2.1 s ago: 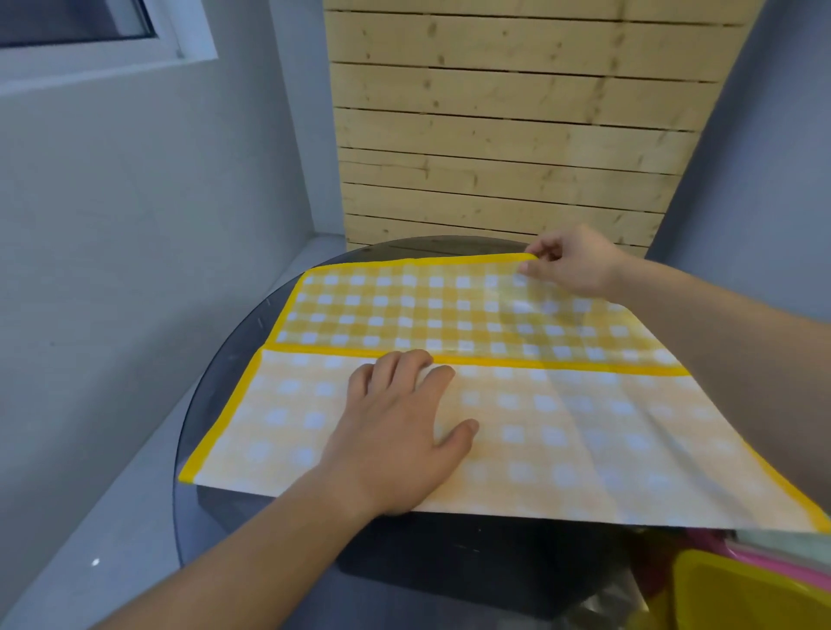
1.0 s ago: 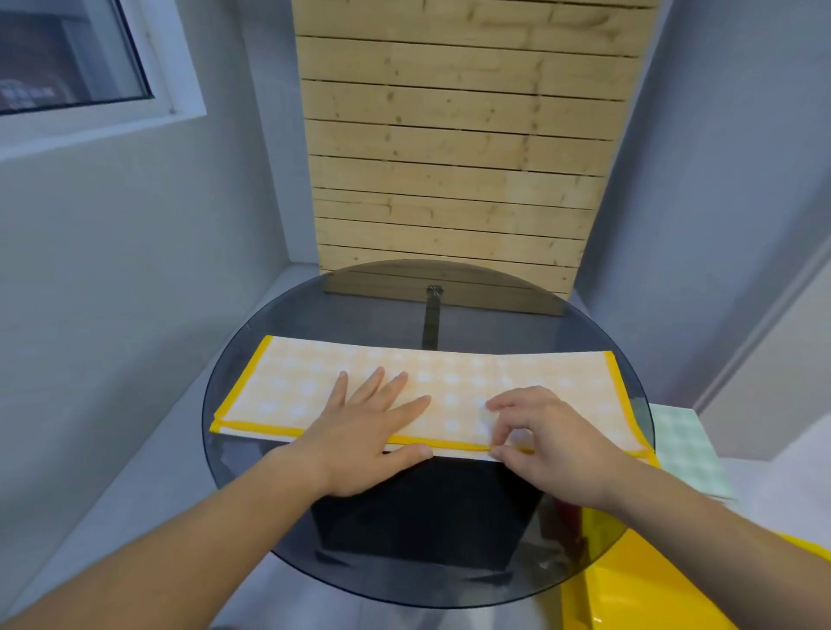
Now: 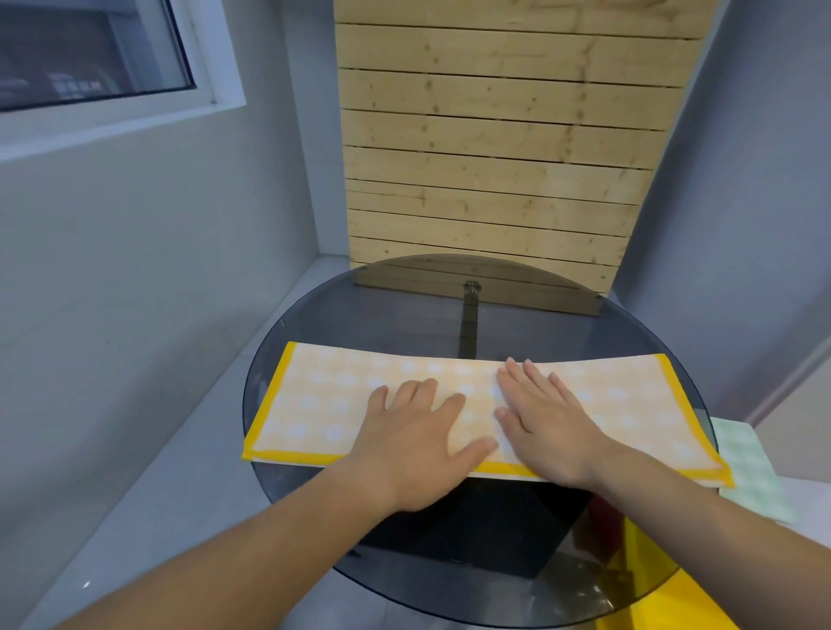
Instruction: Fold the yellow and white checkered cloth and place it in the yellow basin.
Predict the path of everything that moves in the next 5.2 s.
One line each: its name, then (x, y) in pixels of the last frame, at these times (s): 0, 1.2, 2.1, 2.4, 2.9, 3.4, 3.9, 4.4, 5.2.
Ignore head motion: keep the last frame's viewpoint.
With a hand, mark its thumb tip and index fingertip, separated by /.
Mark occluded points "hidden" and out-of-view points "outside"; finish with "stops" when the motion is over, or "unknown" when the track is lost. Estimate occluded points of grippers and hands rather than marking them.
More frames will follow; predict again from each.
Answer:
yellow and white checkered cloth: (480, 416) (471, 415) (478, 437) (495, 444) (482, 408) (490, 433) (492, 420) (499, 361) (479, 359)
left hand: (483, 433)/(462, 390) (472, 391)/(472, 351) (449, 410)/(419, 393) (475, 463)/(481, 452) (479, 483)/(478, 438) outside/(471, 559) (452, 604)/(476, 511) (445, 362)/(461, 355) (430, 395)/(420, 364)
right hand: (496, 401)/(498, 362) (546, 391)/(569, 354) (525, 454)/(521, 414) (543, 437)/(535, 391) (522, 554)/(518, 504) outside/(547, 591) (550, 526)/(546, 523) (547, 361)/(551, 337) (517, 415)/(521, 402)

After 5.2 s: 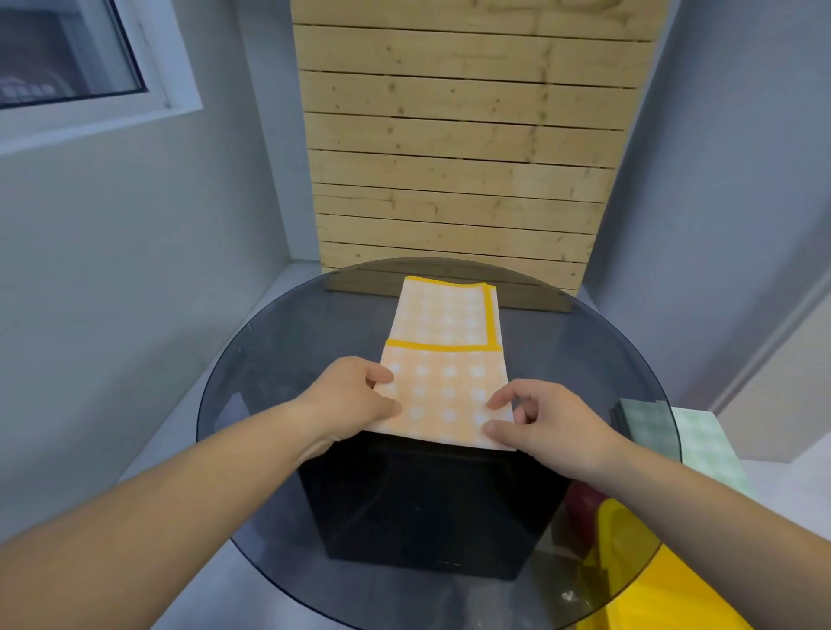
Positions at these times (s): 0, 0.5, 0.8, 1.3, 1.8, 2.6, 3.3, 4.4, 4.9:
yellow and white checkered cloth: (445, 366) (454, 395) (452, 397) (452, 397) (454, 400) (454, 400) (456, 390) (439, 385) (442, 387)
left hand: (396, 406)/(387, 373) (426, 474)/(403, 403) (423, 469)/(407, 403) (457, 481)/(412, 438) (421, 498)/(405, 418) (418, 497)/(406, 474) (369, 334)/(374, 369) (389, 387)/(377, 389) (424, 401)/(416, 358)
right hand: (483, 422)/(488, 409) (515, 467)/(508, 441) (514, 467)/(510, 443) (466, 478)/(512, 436) (525, 488)/(523, 446) (505, 503)/(508, 480) (544, 372)/(517, 376) (473, 414)/(476, 379) (463, 406)/(469, 362)

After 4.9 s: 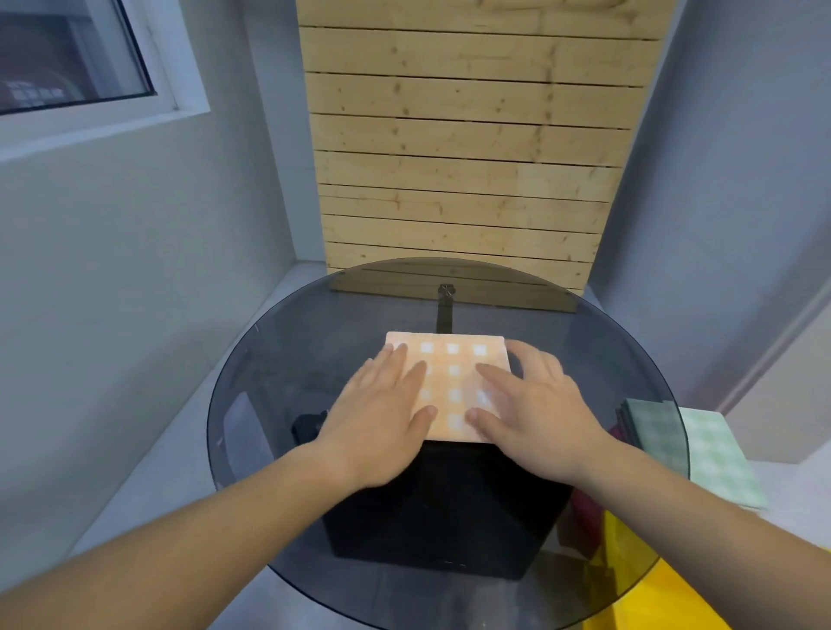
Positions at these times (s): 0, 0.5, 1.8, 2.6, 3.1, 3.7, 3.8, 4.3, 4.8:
yellow and white checkered cloth: (449, 386) (447, 387) (477, 385) (827, 446) (702, 442) (692, 449) (691, 447) (748, 469) outside
stack of folded cloths with green checkered one: (692, 451) (692, 451) (692, 451) (692, 451) (692, 451) (747, 493) (745, 491) hidden hidden
left hand: (431, 400)/(423, 357) (412, 412)/(407, 368) (433, 383)/(421, 351) (801, 460)/(755, 414) (682, 453)/(652, 422) (667, 448)/(646, 437) (664, 448)/(644, 435) (723, 473)/(695, 438) outside/(699, 598)
right hand: (470, 405)/(475, 362) (498, 414)/(496, 371) (532, 383)/(527, 364) outside (752, 448)/(740, 436) (724, 452)/(732, 442) (725, 451)/(732, 441) (795, 476)/(798, 446) outside

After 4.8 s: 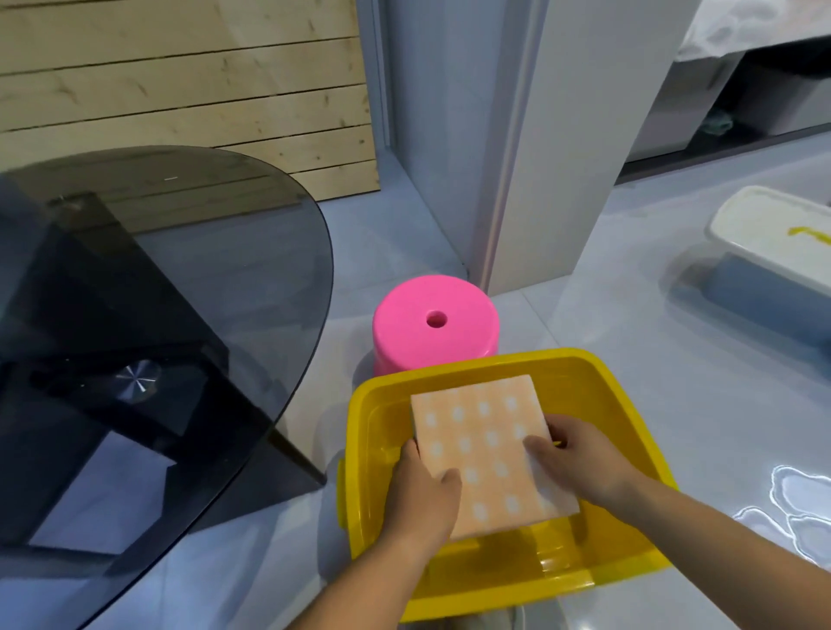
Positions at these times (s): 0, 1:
yellow and white checkered cloth: (491, 452) (483, 481)
left hand: (455, 469)/(438, 445) (463, 488)/(419, 466)
right hand: (528, 440)/(519, 434) (503, 480)/(523, 459)

